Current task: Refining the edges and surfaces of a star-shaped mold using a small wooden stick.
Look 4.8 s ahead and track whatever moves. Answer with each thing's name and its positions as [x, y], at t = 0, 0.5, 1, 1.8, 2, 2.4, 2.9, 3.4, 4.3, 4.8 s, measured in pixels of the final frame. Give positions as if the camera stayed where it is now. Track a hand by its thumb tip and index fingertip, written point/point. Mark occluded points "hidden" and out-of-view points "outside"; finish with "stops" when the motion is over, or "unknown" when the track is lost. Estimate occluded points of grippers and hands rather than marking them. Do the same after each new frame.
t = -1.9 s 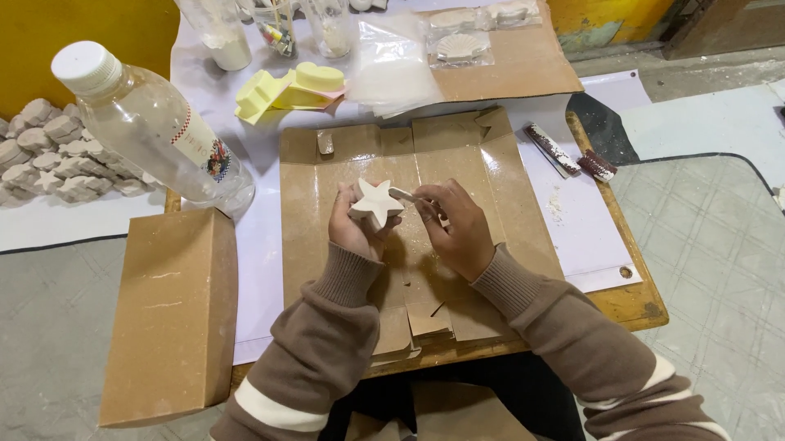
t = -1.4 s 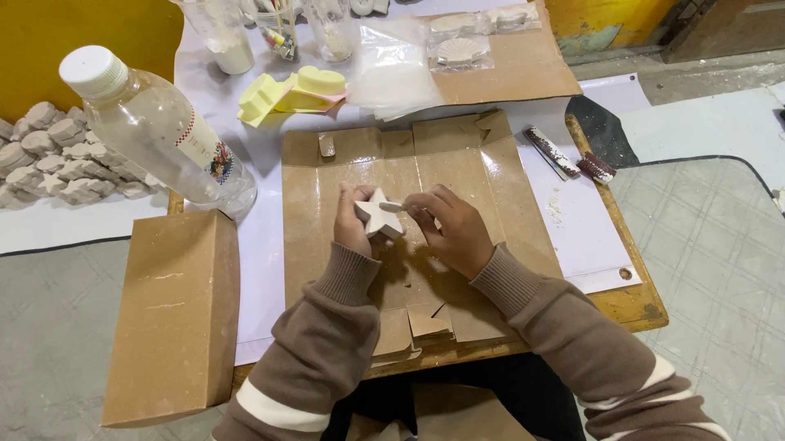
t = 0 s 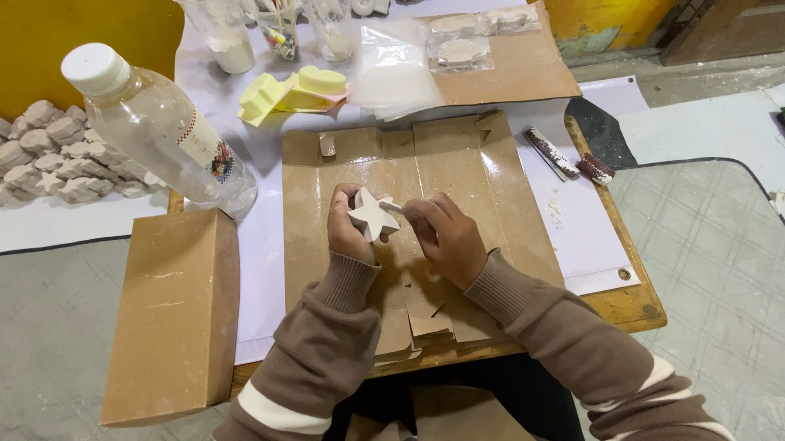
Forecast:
left hand: [346, 196]/[365, 195] [343, 200]/[365, 196] [344, 205]/[368, 201] [336, 211]/[359, 202] [336, 209]/[359, 201] [336, 212]/[359, 202] [337, 211]/[358, 200] [333, 207]/[355, 199] [329, 198]/[349, 194] [333, 198]/[352, 193]

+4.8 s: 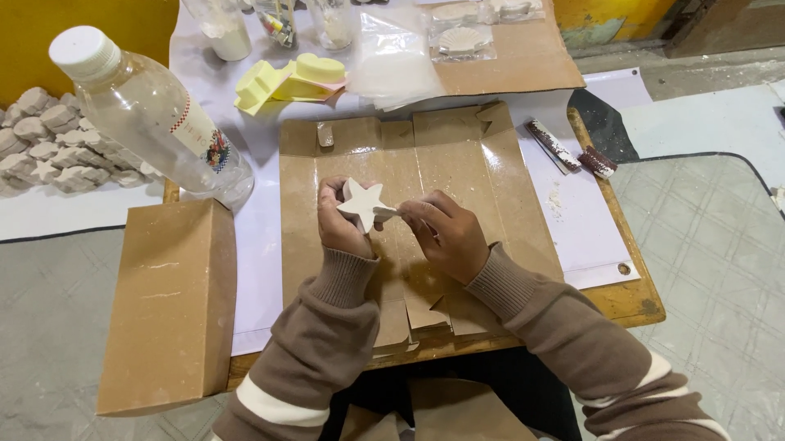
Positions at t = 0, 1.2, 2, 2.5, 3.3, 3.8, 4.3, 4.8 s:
white plaster star: [363, 203] [361, 203] [365, 205] [376, 211] [382, 219] [385, 223] stops
small wooden stick: [390, 212] [382, 215] [387, 214] [395, 214] [402, 209] [405, 208] [417, 188] [403, 207]
left hand: [331, 191]/[351, 186] [323, 199]/[343, 190] [326, 198]/[347, 191] [335, 191]/[362, 187] [357, 185]/[382, 192] [366, 189]/[391, 195] stops
right hand: [405, 213]/[398, 209] [395, 224]/[390, 215] [402, 218]/[392, 212] [407, 212]/[400, 208] [418, 207]/[410, 209] [422, 207]/[413, 208] [432, 192]/[425, 187] [420, 207]/[411, 204]

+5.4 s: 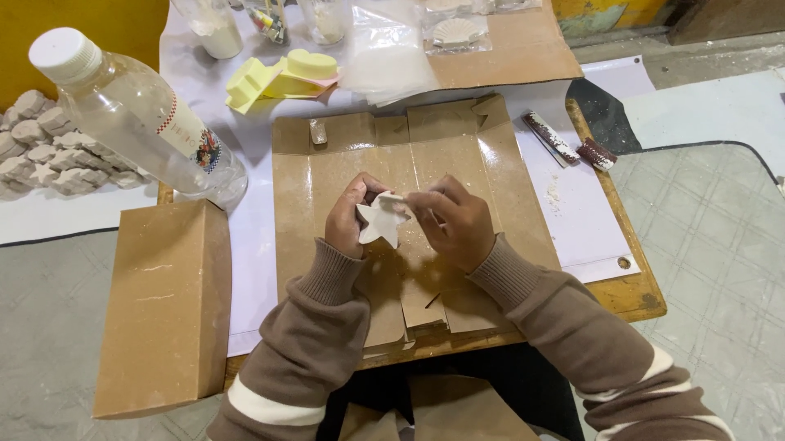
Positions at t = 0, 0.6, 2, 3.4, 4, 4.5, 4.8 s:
white plaster star: [381, 220] [378, 219] [379, 215] [373, 205] [370, 207] [360, 205] [359, 203]
small wooden stick: [397, 200] [389, 214] [395, 197] [378, 221] [384, 207] [385, 205] [384, 215]
left hand: [360, 189]/[384, 191] [357, 187]/[381, 190] [352, 191]/[371, 189] [332, 199]/[353, 184] [329, 203]/[350, 185] [317, 202]/[338, 185] [314, 198]/[334, 183]
right hand: [416, 201]/[405, 200] [406, 214]/[397, 215] [412, 203]/[409, 201] [396, 228]/[393, 224] [398, 217]/[398, 210] [399, 213]/[399, 207] [398, 221]/[395, 219]

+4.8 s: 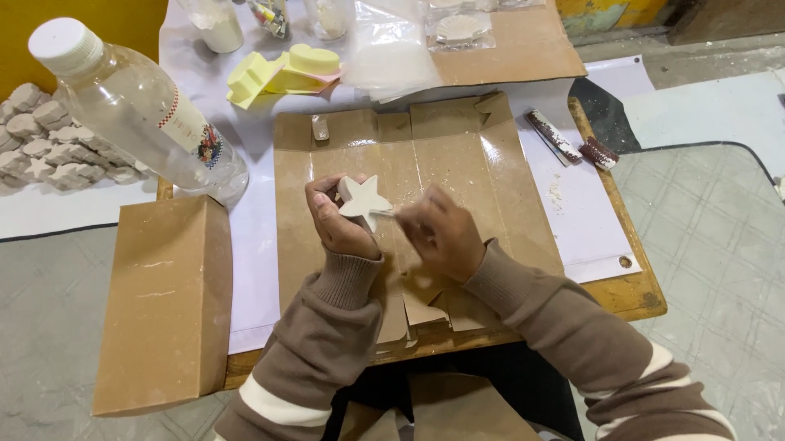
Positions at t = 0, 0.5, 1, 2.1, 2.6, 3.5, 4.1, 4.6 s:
white plaster star: [363, 201] [364, 201] [369, 201] [418, 186] [414, 185] [387, 202] [378, 200] [380, 199]
small wooden stick: [388, 213] [383, 216] [387, 210] [454, 156] [452, 163] [406, 177] [393, 197] [395, 195]
left hand: [318, 196]/[338, 181] [322, 193]/[343, 182] [324, 191]/[347, 182] [385, 182]/[410, 166] [389, 183]/[402, 151] [359, 181]/[376, 183] [347, 182]/[366, 185] [345, 183]/[369, 183]
right hand: [402, 220]/[399, 218] [395, 221]/[392, 222] [398, 215]/[396, 214] [430, 174]/[429, 170] [421, 173]/[421, 172] [424, 192]/[416, 180] [408, 208]/[399, 202] [409, 207]/[398, 201]

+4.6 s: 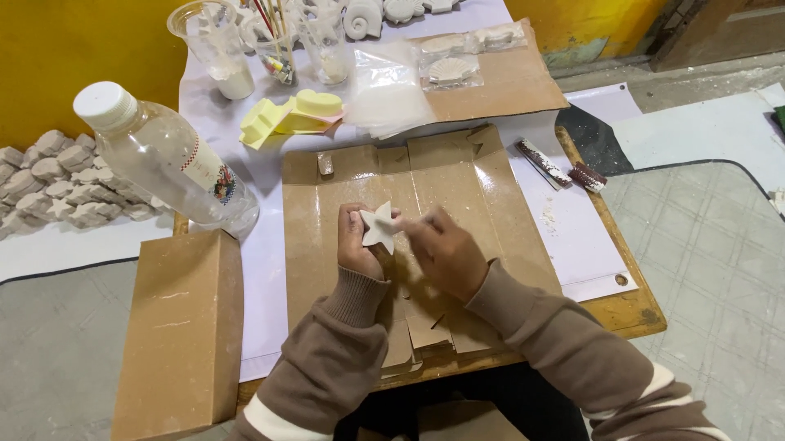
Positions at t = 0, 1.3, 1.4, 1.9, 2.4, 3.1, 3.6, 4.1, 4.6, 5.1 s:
white plaster star: [380, 228] [373, 224] [375, 225] [371, 223] [365, 222] [360, 222] [355, 223] [360, 222] [361, 220] [363, 207]
small wooden stick: [394, 223] [377, 245] [386, 235] [386, 221] [385, 225] [379, 238] [377, 246] [384, 232] [403, 202] [427, 180]
left hand: [347, 214]/[369, 213] [340, 218]/[358, 217] [342, 220]/[359, 218] [338, 217]/[355, 214] [331, 220]/[347, 217] [327, 214]/[344, 211] [322, 214]/[339, 211] [327, 215]/[343, 213] [332, 212]/[348, 213] [362, 208]/[335, 194]
right hand: [407, 234]/[397, 228] [396, 256]/[381, 250] [398, 244]/[386, 235] [401, 236]/[390, 226] [401, 236]/[391, 225] [400, 243]/[391, 242] [396, 250]/[386, 248] [403, 239]/[393, 237] [419, 214]/[409, 207] [439, 189]/[432, 184]

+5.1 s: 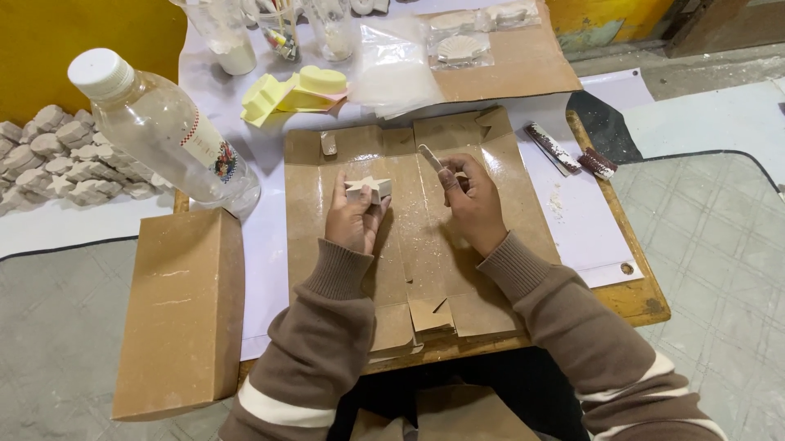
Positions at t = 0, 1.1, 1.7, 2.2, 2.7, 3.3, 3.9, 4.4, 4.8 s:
small wooden stick: [433, 162] [395, 202] [394, 206] [394, 207] [392, 208] [393, 211] [390, 213] [402, 206] [396, 210]
left hand: [366, 190]/[339, 175] [340, 185]/[363, 180] [338, 186]/[359, 181] [336, 187]/[357, 180] [343, 187]/[364, 181] stops
right hand: [445, 172]/[439, 166] [412, 211]/[406, 204] [411, 215]/[404, 210] [409, 215]/[403, 209] [409, 213]/[401, 208] [412, 214]/[402, 212] [412, 214]/[401, 213] [417, 209]/[410, 206] [414, 214]/[407, 213]

